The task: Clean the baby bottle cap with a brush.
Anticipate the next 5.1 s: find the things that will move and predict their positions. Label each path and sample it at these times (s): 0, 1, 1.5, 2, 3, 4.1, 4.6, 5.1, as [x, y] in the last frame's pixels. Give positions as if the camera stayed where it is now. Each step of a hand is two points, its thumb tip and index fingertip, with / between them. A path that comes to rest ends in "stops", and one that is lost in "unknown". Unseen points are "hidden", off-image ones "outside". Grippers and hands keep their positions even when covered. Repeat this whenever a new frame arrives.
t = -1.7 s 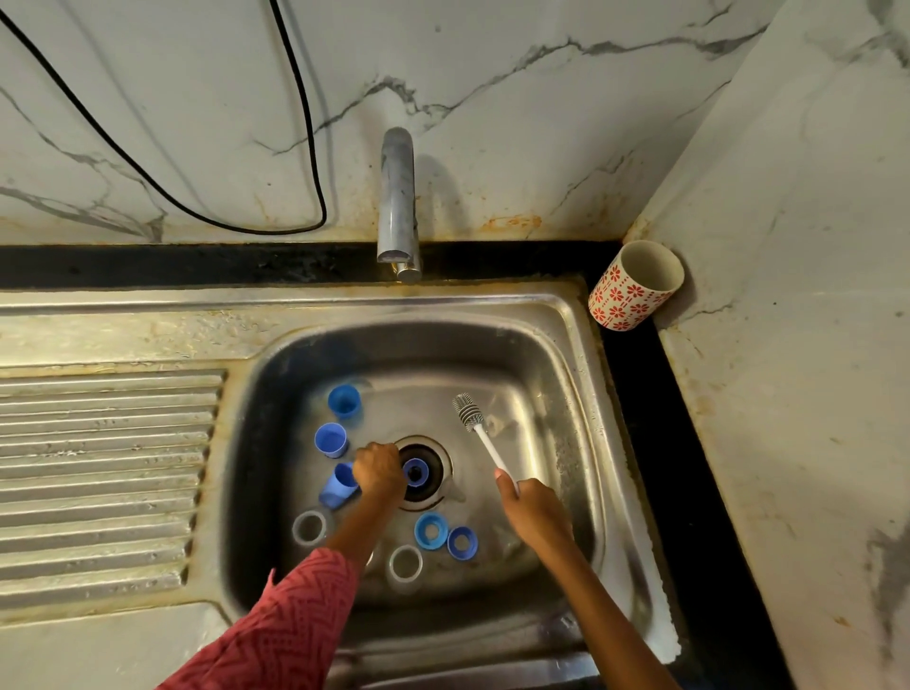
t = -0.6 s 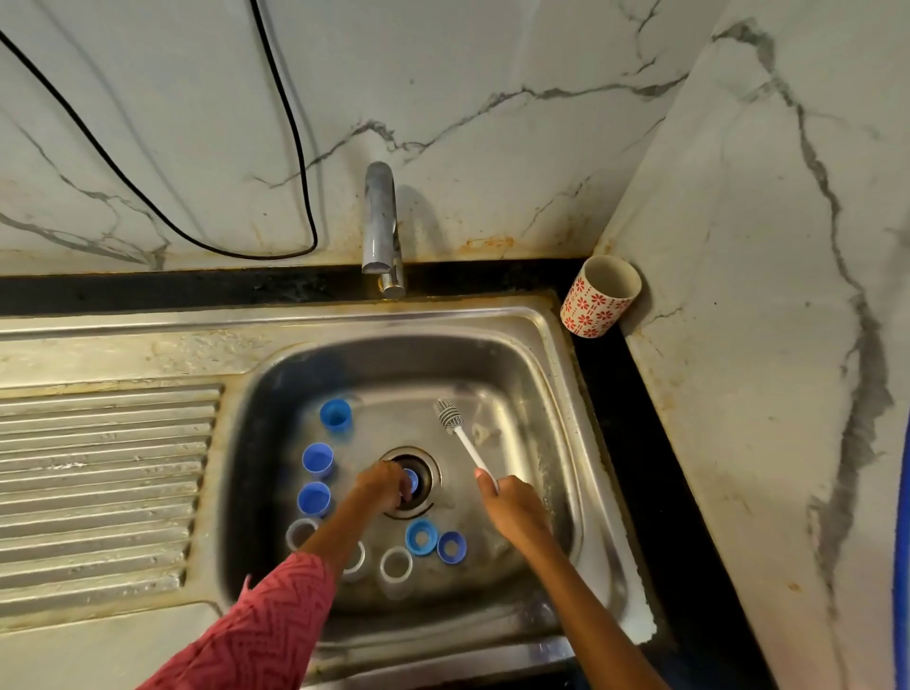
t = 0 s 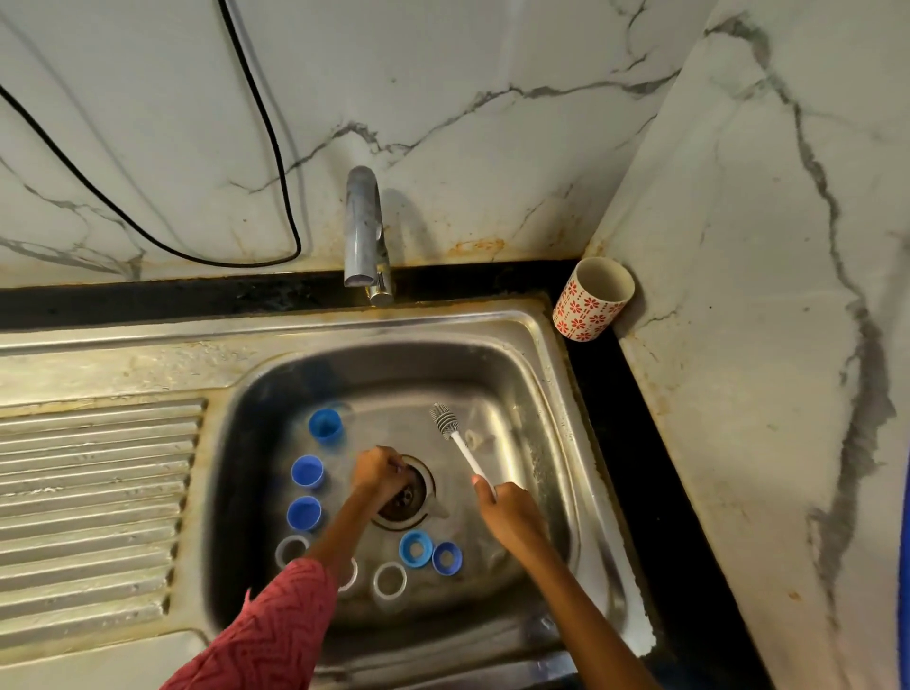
white and grey bottle brush: [469, 458] [476, 448] [483, 450] [459, 444] [422, 441] [457, 470] [453, 468] [455, 457]
periwinkle blue bottle ring: hidden [363, 325] [385, 374] [375, 373] [357, 301] [377, 400] [403, 371] [396, 355]
chrome tap handle: [380, 293] [378, 293] [382, 290] [382, 290] [375, 291] [376, 337] stops
left hand: [407, 469]/[402, 464] [365, 299]/[374, 315] [382, 340]/[392, 360] [373, 368]/[394, 361] [351, 277]/[370, 286] [373, 363]/[396, 382] [398, 329]/[427, 347] [399, 318]/[426, 329]
right hand: [477, 471]/[486, 509] [487, 465]/[493, 492] [489, 467]/[495, 510] [466, 462]/[468, 483] [427, 452]/[438, 481] [478, 491]/[483, 475] [474, 492]/[479, 491] [470, 485]/[477, 484]

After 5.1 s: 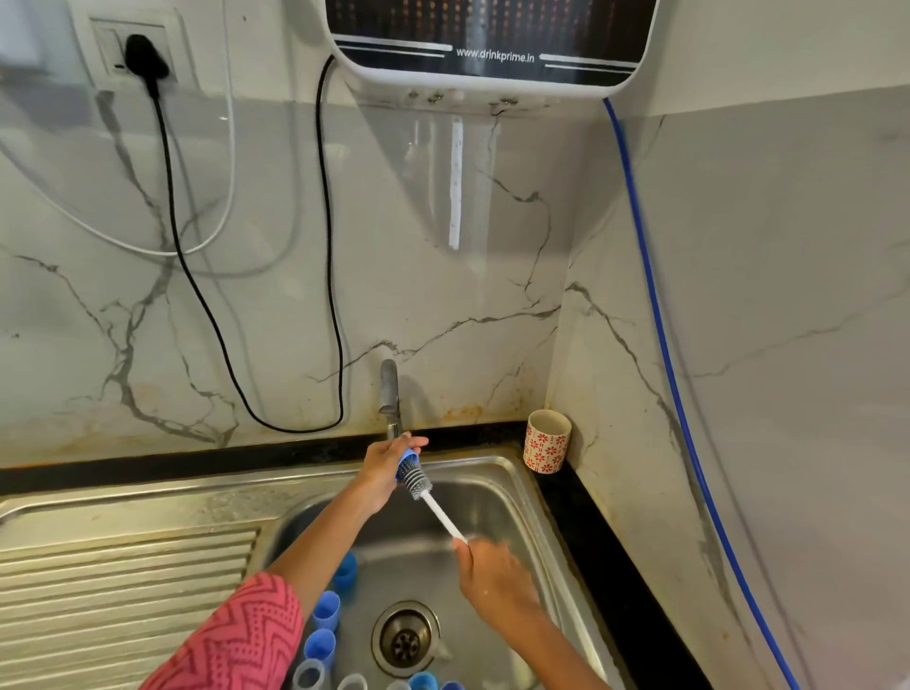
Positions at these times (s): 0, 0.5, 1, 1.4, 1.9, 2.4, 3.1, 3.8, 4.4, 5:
white and grey bottle brush: [445, 521] [450, 518] [447, 524] [444, 514] [462, 521] [457, 521] [462, 510] [474, 519] [461, 535] [461, 518]
periwinkle blue bottle ring: [407, 460] [404, 464] [403, 470] [392, 481] [376, 478] [408, 482] [424, 475] [446, 472] [405, 459] [417, 485]
left hand: [409, 435]/[426, 445] [408, 438]/[426, 447] [404, 445]/[423, 455] [388, 454]/[412, 461] [372, 461]/[384, 462] [409, 460]/[416, 476] [422, 476]/[431, 471] [441, 482]/[450, 477] [395, 447]/[406, 458] [406, 476]/[413, 476]
right hand: [455, 532]/[463, 551] [457, 530]/[469, 548] [457, 534]/[467, 553] [459, 521]/[469, 545] [471, 540]/[488, 578] [467, 537]/[482, 578] [473, 531]/[477, 575] [482, 532]/[489, 574] [476, 540]/[489, 559] [471, 533]/[475, 574]

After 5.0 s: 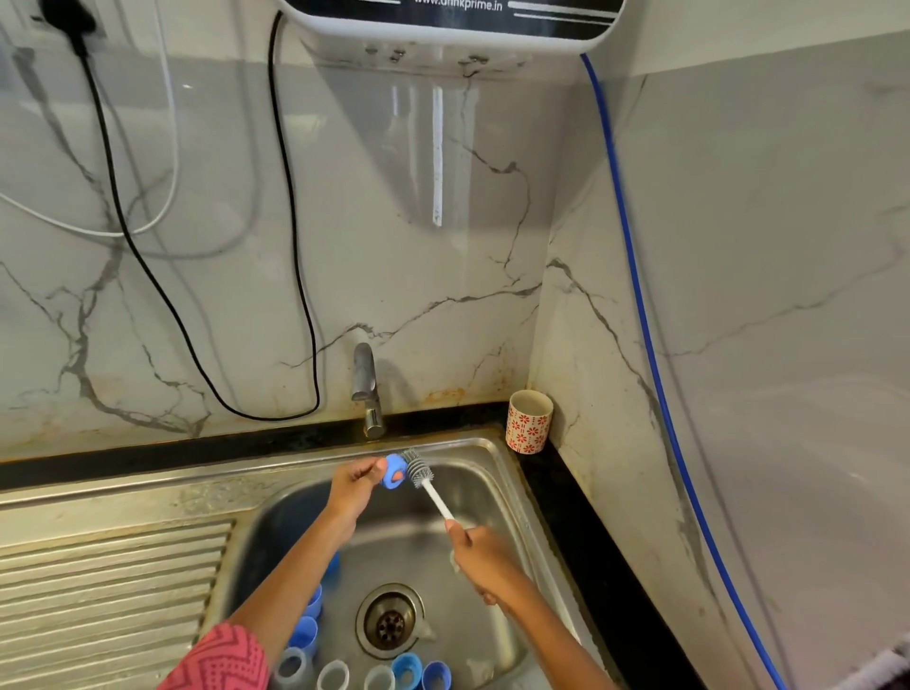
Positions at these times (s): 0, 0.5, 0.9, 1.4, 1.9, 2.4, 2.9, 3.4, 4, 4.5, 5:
white and grey bottle brush: [439, 504] [430, 516] [425, 530] [465, 522] [477, 531] [487, 532] [463, 516] [462, 509] [461, 521] [466, 523] [438, 528]
periwinkle blue bottle ring: [394, 471] [388, 477] [365, 493] [425, 590] [480, 626] stops
periwinkle blue bottle ring: [437, 676] [437, 676] [437, 676] [437, 676] [437, 676] [416, 608] [399, 549] [389, 526] [379, 502] [381, 482] [374, 475]
left hand: [382, 462]/[390, 461] [368, 459]/[387, 473] [359, 491]/[363, 492] [419, 609]/[424, 612] [473, 632]/[469, 639] [441, 682]/[445, 669] [401, 522]/[402, 546] [376, 416]/[360, 438] [382, 483]/[388, 491] [384, 465]/[395, 476] [373, 468]/[383, 468]
right hand: [449, 519]/[454, 560] [440, 533]/[447, 577] [433, 553]/[446, 596] [473, 530]/[479, 563] [485, 538]/[489, 573] [495, 544]/[495, 583] [472, 526]/[472, 558] [472, 525]/[475, 555] [470, 537]/[475, 571] [476, 537]/[473, 573] [448, 543]/[456, 574]

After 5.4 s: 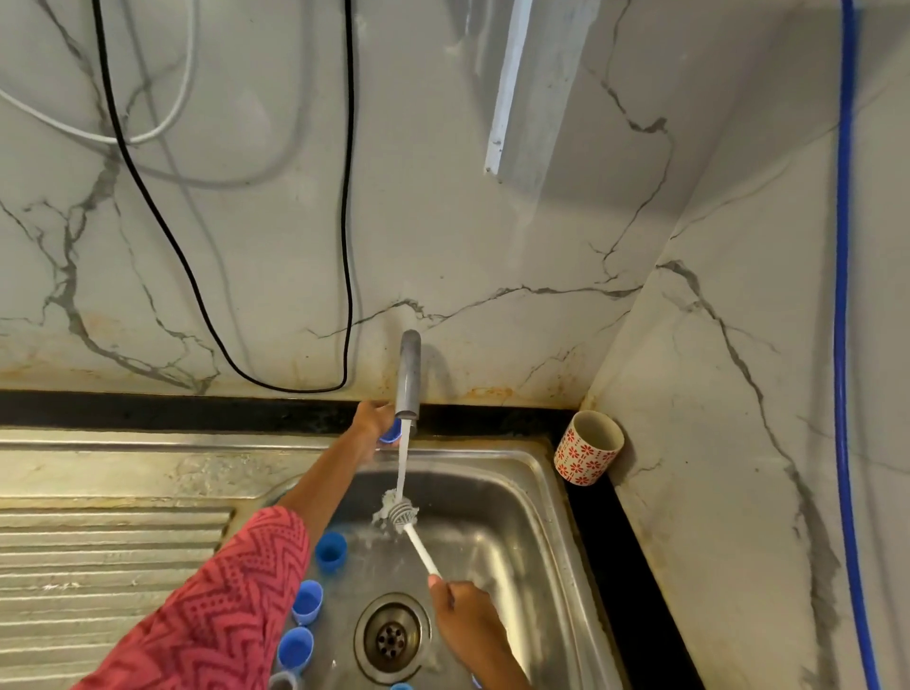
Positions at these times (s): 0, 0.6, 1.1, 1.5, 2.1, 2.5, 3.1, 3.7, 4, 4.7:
white and grey bottle brush: [422, 553] [440, 556] [478, 596] [487, 582] [486, 597] [472, 574] [453, 576] [463, 551] [458, 570] [467, 550]
periwinkle blue bottle ring: [390, 430] [398, 450] [413, 530] [449, 495] [441, 485] [431, 483] [407, 461] [393, 481] [410, 469] [388, 488]
left hand: [394, 415]/[392, 416] [414, 432]/[396, 433] [427, 509]/[428, 525] [458, 469]/[468, 477] [450, 465]/[458, 462] [437, 459]/[447, 463] [416, 445]/[426, 442] [395, 459]/[413, 471] [407, 456]/[425, 460] [390, 467]/[389, 485]
right hand: [432, 569]/[432, 608] [449, 577]/[452, 624] [494, 611]/[506, 616] [498, 610]/[507, 607] [503, 615]/[510, 610] [481, 602]/[490, 611] [470, 607]/[487, 612] [483, 582]/[506, 578] [475, 602]/[498, 602] [485, 563]/[508, 619]

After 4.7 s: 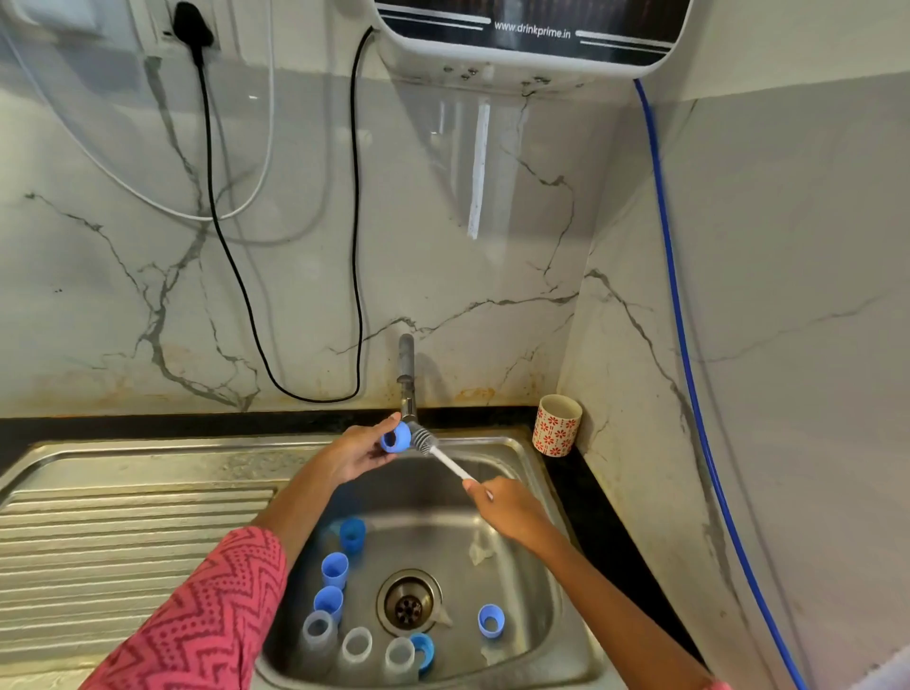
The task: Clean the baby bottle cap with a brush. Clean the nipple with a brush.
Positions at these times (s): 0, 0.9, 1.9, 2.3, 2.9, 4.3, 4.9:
white and grey bottle brush: [454, 467] [458, 461] [451, 491] [450, 464] [441, 497] [477, 531] [484, 529]
periwinkle blue bottle ring: [395, 437] [412, 439] [396, 440] [413, 447] [402, 472] [467, 653] [467, 653]
sky blue bottle ring: [421, 650] [421, 650] [421, 650] [421, 650] [421, 650] [421, 650] [436, 629]
left hand: [396, 419]/[396, 436] [416, 428]/[411, 431] [396, 426]/[393, 438] [408, 444]/[406, 446] [393, 473]/[396, 470] [430, 618]/[425, 601] [436, 609]/[427, 600]
right hand: [468, 477]/[487, 511] [471, 473]/[480, 506] [466, 499]/[487, 505] [457, 473]/[468, 498] [453, 508]/[466, 544] [489, 536]/[505, 559] [497, 537]/[511, 566]

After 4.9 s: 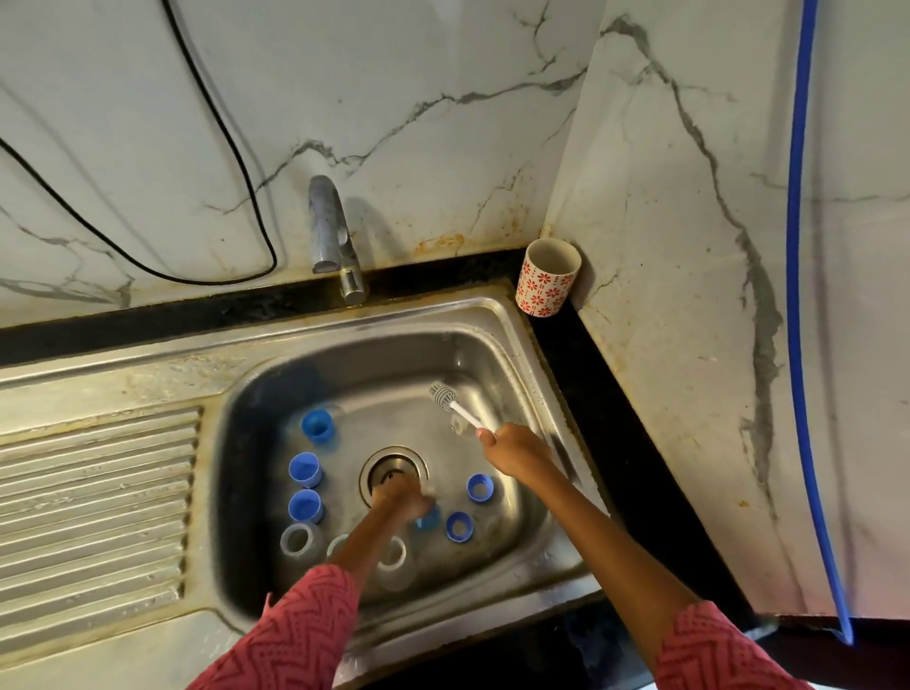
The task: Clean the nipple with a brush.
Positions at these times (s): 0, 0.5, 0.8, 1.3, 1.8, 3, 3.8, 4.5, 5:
white and grey bottle brush: [466, 415] [426, 396] [411, 397] [415, 397] [426, 398] [400, 390] [428, 436] [397, 443] [387, 437]
sky blue bottle ring: [425, 515] [337, 370] [351, 315] [356, 327] [366, 372] [326, 323] [341, 387] [327, 392] [314, 381]
left hand: [423, 495]/[412, 483] [354, 317]/[334, 353] [365, 272]/[338, 304] [361, 311]/[364, 325] [367, 335]/[379, 357] [325, 295]/[329, 296] [345, 364]/[357, 365] [323, 354]/[347, 367] [313, 341]/[344, 350]
right hand: [483, 425]/[499, 447] [437, 403]/[456, 419] [422, 401]/[442, 416] [427, 403]/[446, 418] [439, 406]/[458, 425] [414, 394]/[432, 412] [442, 434]/[466, 440] [410, 465]/[434, 464] [398, 458]/[428, 463]

